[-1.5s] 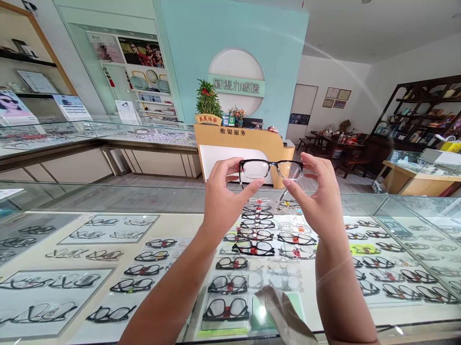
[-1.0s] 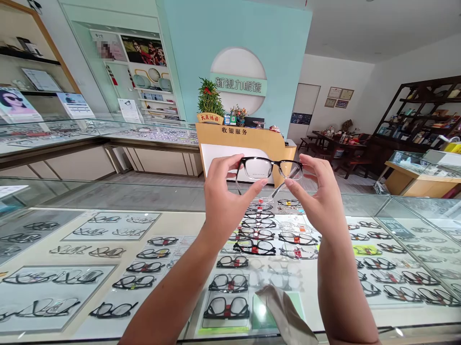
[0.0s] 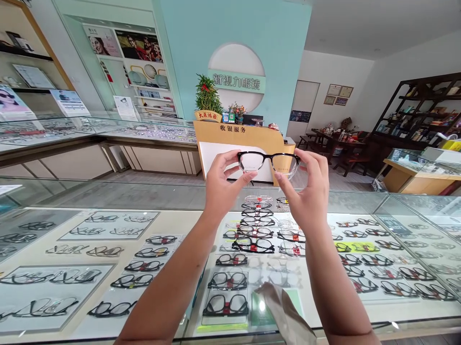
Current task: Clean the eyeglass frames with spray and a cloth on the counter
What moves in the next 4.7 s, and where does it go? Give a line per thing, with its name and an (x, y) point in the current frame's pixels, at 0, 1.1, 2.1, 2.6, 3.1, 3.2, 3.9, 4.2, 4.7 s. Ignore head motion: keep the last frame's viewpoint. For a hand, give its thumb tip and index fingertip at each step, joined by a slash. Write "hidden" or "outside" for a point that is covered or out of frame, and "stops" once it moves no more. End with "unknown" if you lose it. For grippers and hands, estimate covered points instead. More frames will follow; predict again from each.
black-rimmed eyeglasses: (268, 163) (269, 164) (268, 162) (270, 163) (271, 164) (270, 164) (271, 165) (271, 165) (269, 176)
left hand: (256, 172)/(242, 153) (265, 176)/(243, 153) (259, 171)/(236, 145) (258, 180)/(236, 147) (256, 181)/(238, 145) (257, 182)/(239, 146) (259, 183)/(241, 148) (260, 179)/(242, 147) (267, 188)/(262, 159)
right hand: (279, 174)/(292, 150) (281, 178)/(289, 154) (306, 160)/(294, 155) (306, 160)/(295, 153) (306, 160)/(288, 151) (307, 160)/(287, 151) (306, 161)/(292, 151) (304, 162)/(294, 152) (282, 181)/(280, 182)

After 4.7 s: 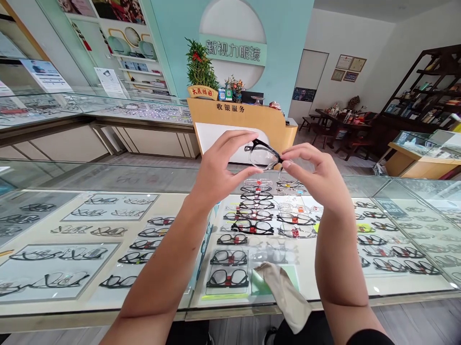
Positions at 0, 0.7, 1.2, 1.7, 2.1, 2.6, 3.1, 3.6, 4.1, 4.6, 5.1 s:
black-rimmed eyeglasses: (268, 157) (269, 159) (265, 150) (272, 159) (290, 178) (292, 195) (299, 199) stops
thin clear-framed eyeglasses: (291, 192) (291, 192) (291, 192) (291, 192) (291, 192) (291, 192) (291, 192) (290, 189) (290, 187) (284, 185) (251, 180)
left hand: (265, 171)/(260, 136) (264, 174)/(256, 136) (274, 160)/(270, 164) (269, 164)/(268, 167) (279, 184)/(278, 185) (282, 195)/(281, 195) (292, 196)/(292, 195) (293, 192)/(291, 189) (291, 189)/(291, 188) (290, 191)/(283, 189) (254, 187)/(250, 187)
right hand: (283, 163)/(280, 164) (277, 166)/(275, 171) (268, 159)/(265, 159) (324, 146)/(331, 170) (354, 178)/(348, 197) (346, 179)/(338, 194) (348, 178)/(337, 194) (348, 177)/(335, 192) (345, 175)/(334, 189) (344, 176)/(335, 192) (337, 175)/(337, 194)

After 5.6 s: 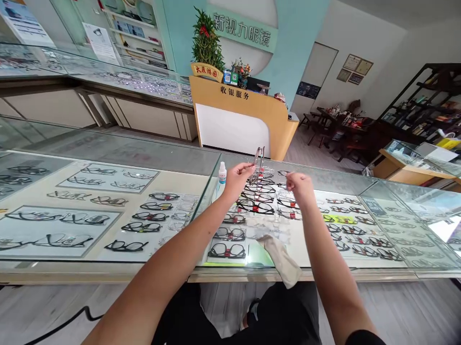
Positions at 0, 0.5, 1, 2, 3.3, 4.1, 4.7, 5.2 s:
thin clear-framed eyeglasses: (258, 164) (268, 176) (268, 182) (262, 169) (279, 172) (279, 176) (288, 173) (290, 172)
left hand: (258, 167)/(255, 168) (265, 177)/(263, 178) (270, 183)/(266, 184) (261, 171)/(256, 172) (266, 180)/(264, 183) (272, 181)/(272, 182) (229, 165)/(219, 160) (231, 178)/(226, 171)
right hand: (287, 176)/(295, 187) (273, 182)/(273, 182) (273, 182)/(274, 183) (281, 181)/(283, 184) (283, 180)/(290, 161) (268, 187)/(264, 177) (284, 181)/(279, 177) (287, 179)/(283, 177)

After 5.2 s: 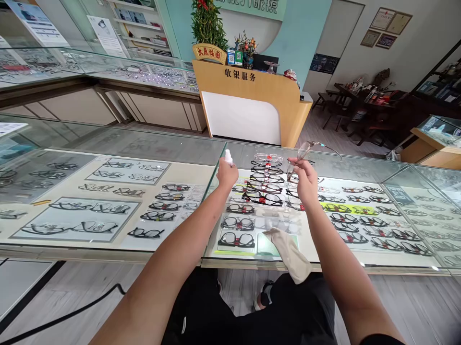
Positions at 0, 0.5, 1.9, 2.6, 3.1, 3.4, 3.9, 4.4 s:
thin clear-framed eyeglasses: (300, 158) (294, 159) (285, 157) (292, 156) (294, 157) (302, 156) (302, 155) (298, 155)
small spray bottle: (228, 162) (243, 162) (267, 175) (238, 164) (227, 159) stops
beige cleaning cloth: (290, 253) (290, 253) (290, 253) (290, 253) (290, 253) (290, 253) (298, 255) (286, 198)
left hand: (236, 167)/(230, 160) (238, 139)/(246, 165) (277, 169)/(260, 187) unknown
right hand: (296, 168)/(291, 165) (289, 168)/(284, 165) (290, 165)/(276, 166) (298, 161)/(284, 161) (300, 160)/(287, 160) (307, 156)/(296, 156) (309, 155)/(296, 156) (303, 157)/(291, 158)

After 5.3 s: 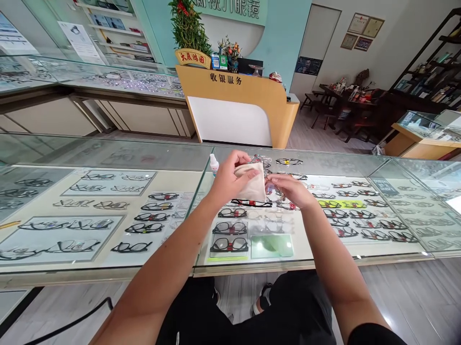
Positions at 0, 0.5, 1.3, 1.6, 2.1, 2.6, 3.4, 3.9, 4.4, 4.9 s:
beige cleaning cloth: (251, 182) (256, 181) (257, 174) (258, 169) (255, 171) stops
left hand: (258, 171)/(248, 163) (259, 170)/(239, 176) (259, 161)/(257, 172) (262, 167)/(258, 169) (265, 171)/(258, 171) (256, 167)/(258, 168) (254, 161)/(255, 169) (266, 173)/(258, 172) (265, 171)/(258, 172) (268, 174)/(260, 172)
right hand: (270, 180)/(264, 183) (271, 182)/(263, 192) (264, 181)/(254, 189) (265, 181)/(253, 187) (262, 184)/(252, 192) (264, 181)/(254, 190) (264, 182)/(256, 190) (264, 184)/(256, 190) (264, 184)/(255, 191) (264, 187)/(257, 195)

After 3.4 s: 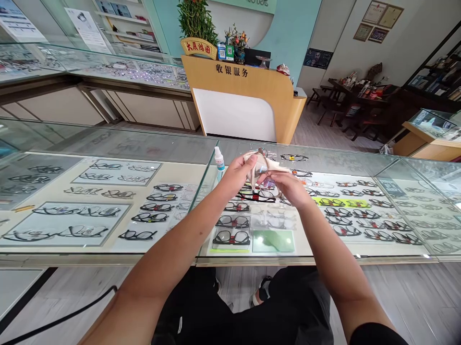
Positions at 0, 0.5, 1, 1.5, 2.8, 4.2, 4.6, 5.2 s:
thin clear-framed eyeglasses: (264, 172) (265, 171) (265, 172) (265, 173) (264, 169) (279, 160) stops
beige cleaning cloth: (259, 166) (259, 165) (260, 165) (260, 166) (260, 166) (268, 177) (267, 178) (267, 183)
left hand: (260, 155)/(260, 164) (272, 167)/(263, 167) (270, 165)/(263, 167) (274, 169)/(265, 166) (267, 161)/(262, 166) (273, 167)/(270, 179) (274, 168)/(267, 182) (277, 171)/(270, 185)
right hand: (269, 177)/(260, 185) (269, 179)/(261, 185) (268, 179)/(260, 186) (269, 181)/(262, 190) (265, 178)/(258, 184) (284, 161)/(273, 167) (279, 164)/(267, 167) (274, 168)/(261, 168)

